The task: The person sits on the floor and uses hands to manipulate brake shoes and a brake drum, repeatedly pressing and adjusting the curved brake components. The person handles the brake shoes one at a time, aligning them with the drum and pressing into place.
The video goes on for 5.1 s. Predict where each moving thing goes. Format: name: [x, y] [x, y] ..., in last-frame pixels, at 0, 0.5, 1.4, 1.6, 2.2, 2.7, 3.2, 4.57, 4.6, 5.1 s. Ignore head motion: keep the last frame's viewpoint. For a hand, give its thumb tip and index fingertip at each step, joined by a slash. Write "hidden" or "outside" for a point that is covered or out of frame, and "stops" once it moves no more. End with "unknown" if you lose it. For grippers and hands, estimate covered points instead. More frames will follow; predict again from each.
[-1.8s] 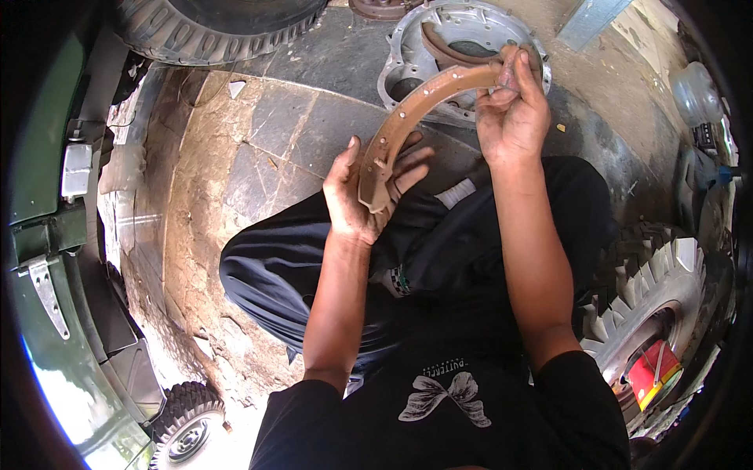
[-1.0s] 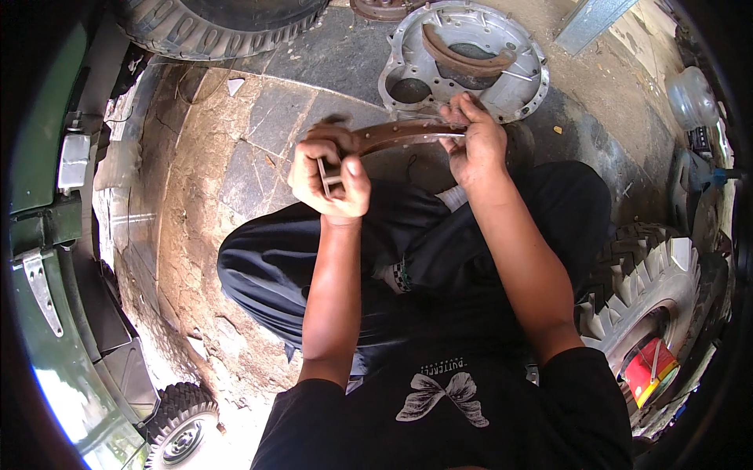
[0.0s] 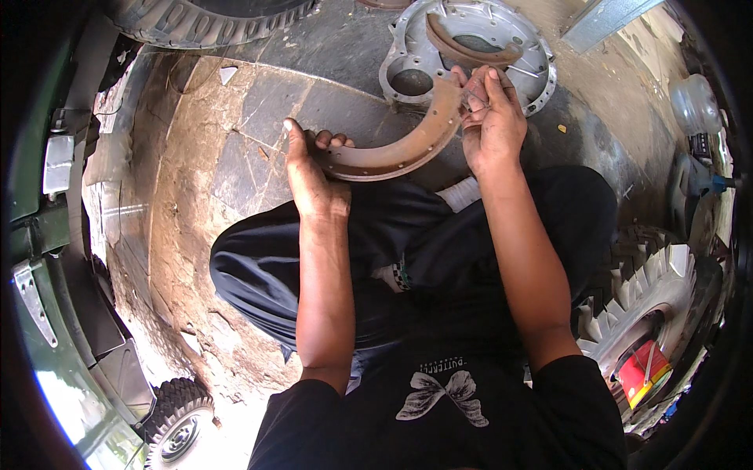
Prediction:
rusty curved brake shoe: [406, 152] [400, 151] [393, 166] [411, 152] [407, 149] [409, 144] [409, 145] [409, 151] stops
small reddish piece of sandpaper: [476, 90] [489, 100] [482, 90] [476, 84] [410, 82] [414, 81] [413, 83] [409, 87] [407, 83] [409, 91]
left hand: [283, 124]/[312, 135] [309, 136]/[340, 92] [342, 129]/[371, 118] [361, 111]/[394, 105] [369, 116]/[406, 120] [372, 116]/[411, 123] [372, 114]/[411, 123] [372, 122]/[408, 123] stops
right hand: [493, 72]/[488, 70] [503, 84]/[495, 83] [492, 68]/[487, 69] [471, 69]/[473, 64] [400, 86]/[404, 79] [401, 83]/[408, 81] [398, 84]/[409, 81] [399, 90]/[398, 84] stops

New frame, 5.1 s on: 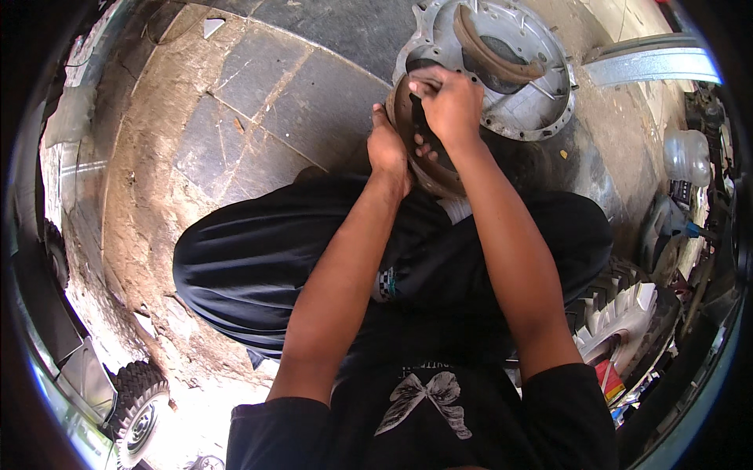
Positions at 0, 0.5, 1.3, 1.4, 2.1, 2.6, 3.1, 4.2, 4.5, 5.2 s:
small reddish piece of sandpaper: [425, 82] [425, 87] [424, 77] [424, 83] [424, 76] [421, 70] [421, 80] [420, 90] [421, 89] [424, 104]
right hand: [411, 81]/[414, 76] [413, 85]/[416, 77] [413, 78]/[417, 72] [413, 81]/[417, 74] [415, 81]/[417, 74] [413, 74]/[415, 65] [407, 79]/[421, 70] [406, 91]/[421, 94] [405, 85]/[417, 88] [409, 97]/[418, 102]

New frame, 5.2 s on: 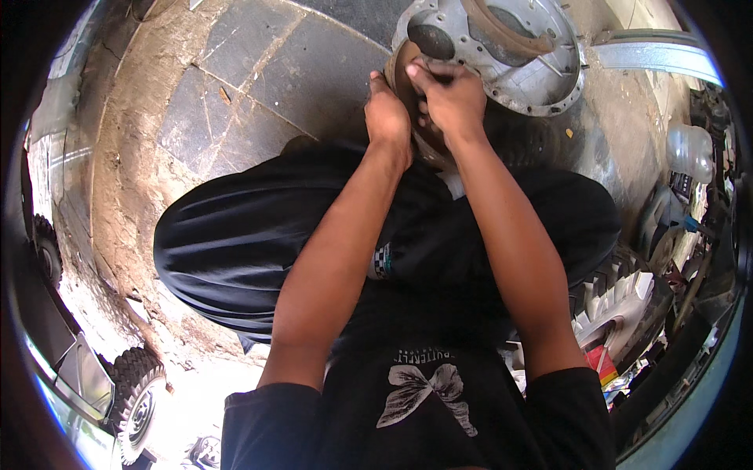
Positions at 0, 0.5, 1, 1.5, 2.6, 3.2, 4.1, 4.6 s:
rusty curved brake shoe: [413, 117] [409, 121] [414, 120] [412, 121] [377, 120] [393, 121] [400, 115] [406, 119]
small reddish piece of sandpaper: [426, 70] [413, 53] [422, 53] [427, 74] [588, 81] [512, 55] [442, 81] [439, 86]
left hand: [369, 76]/[411, 82] [368, 77]/[397, 83] [377, 74]/[410, 73] [368, 71]/[408, 73] [284, 60]/[359, 67] [357, 61]/[387, 77] [415, 70]/[398, 50] [428, 74]/[416, 52]
right hand: [410, 63]/[419, 69] [400, 52]/[415, 59] [411, 54]/[430, 54] [406, 64]/[424, 69] [609, 73]/[605, 71] [536, 51]/[522, 37] [462, 71]/[452, 52] [448, 71]/[449, 58]

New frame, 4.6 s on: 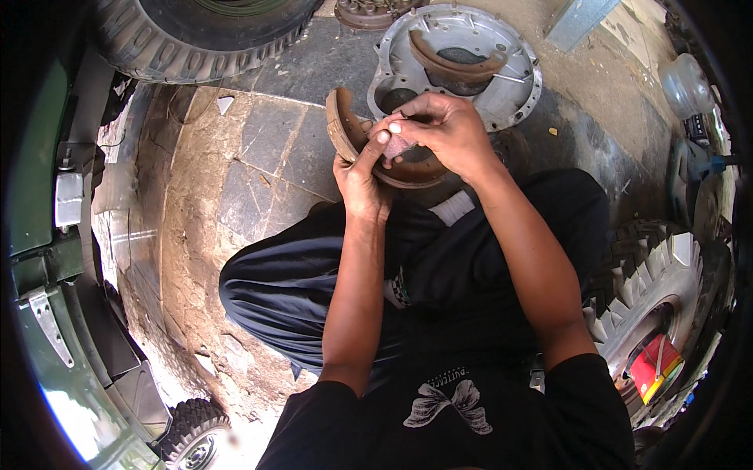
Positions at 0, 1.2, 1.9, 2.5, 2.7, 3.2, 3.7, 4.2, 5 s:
rusty curved brake shoe: [381, 172] [387, 174] [416, 172] [419, 172] stops
small reddish piece of sandpaper: [397, 140] [398, 147] [424, 106] [412, 102] [415, 107] [417, 113] [417, 106] [417, 99] [426, 101]
left hand: [382, 134]/[374, 120] [377, 132]/[379, 126] [403, 138]/[410, 140] [406, 142]/[414, 141] stops
right hand: [398, 126]/[398, 116] [386, 133]/[390, 126] [414, 105]/[417, 101] [398, 106]/[407, 105] [401, 108]/[409, 108] [401, 111]/[407, 111] [402, 105]/[409, 106] [400, 104]/[407, 103] [418, 93]/[424, 92]

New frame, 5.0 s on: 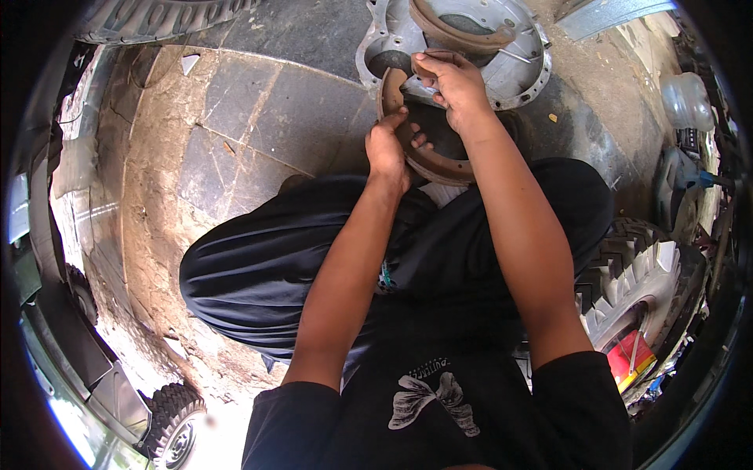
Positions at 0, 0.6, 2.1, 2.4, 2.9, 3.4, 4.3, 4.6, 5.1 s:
small reddish piece of sandpaper: [425, 67] [416, 78] [422, 60] [415, 73] [413, 81] [408, 74] [411, 80] [411, 84] [414, 98]
left hand: [401, 109]/[406, 109] [401, 110]/[405, 108] [401, 109]/[406, 108] [401, 109]/[406, 108] [401, 109]/[410, 108] [403, 109]/[412, 110] [369, 94]/[406, 101] stops
right hand: [417, 57]/[423, 57] [401, 68]/[407, 65] [404, 60]/[407, 54] [400, 75]/[405, 64] [400, 78]/[401, 69] [398, 81]/[410, 71] [401, 85]/[413, 80] [402, 88]/[415, 85] [399, 98]/[412, 92]

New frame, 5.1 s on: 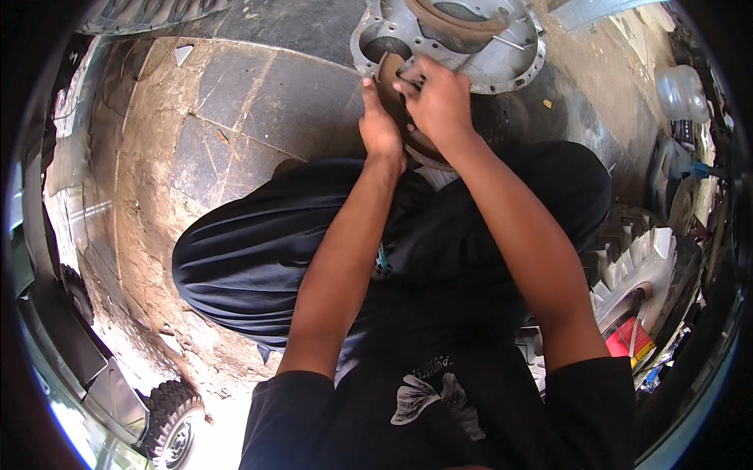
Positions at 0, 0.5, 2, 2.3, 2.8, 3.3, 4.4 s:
rusty curved brake shoe: [405, 127] [377, 113] [260, 118] [269, 131] [292, 134] [307, 137] [377, 125]
small reddish piece of sandpaper: [408, 81] [392, 71] [449, 3] [419, 18] [411, 22] [410, 21] [519, 22]
left hand: [360, 79]/[392, 85] [354, 82]/[382, 78] [166, 93]/[219, 65] [188, 120]/[231, 79] [213, 111]/[263, 80] [234, 105]/[281, 88] [325, 69]/[360, 77]
right hand: [393, 81]/[407, 75] [387, 78]/[397, 71] [436, 0]/[443, 3] [413, 14]/[408, 11] [407, 18]/[401, 15] [406, 17]/[399, 15] [528, 5]/[524, 3]

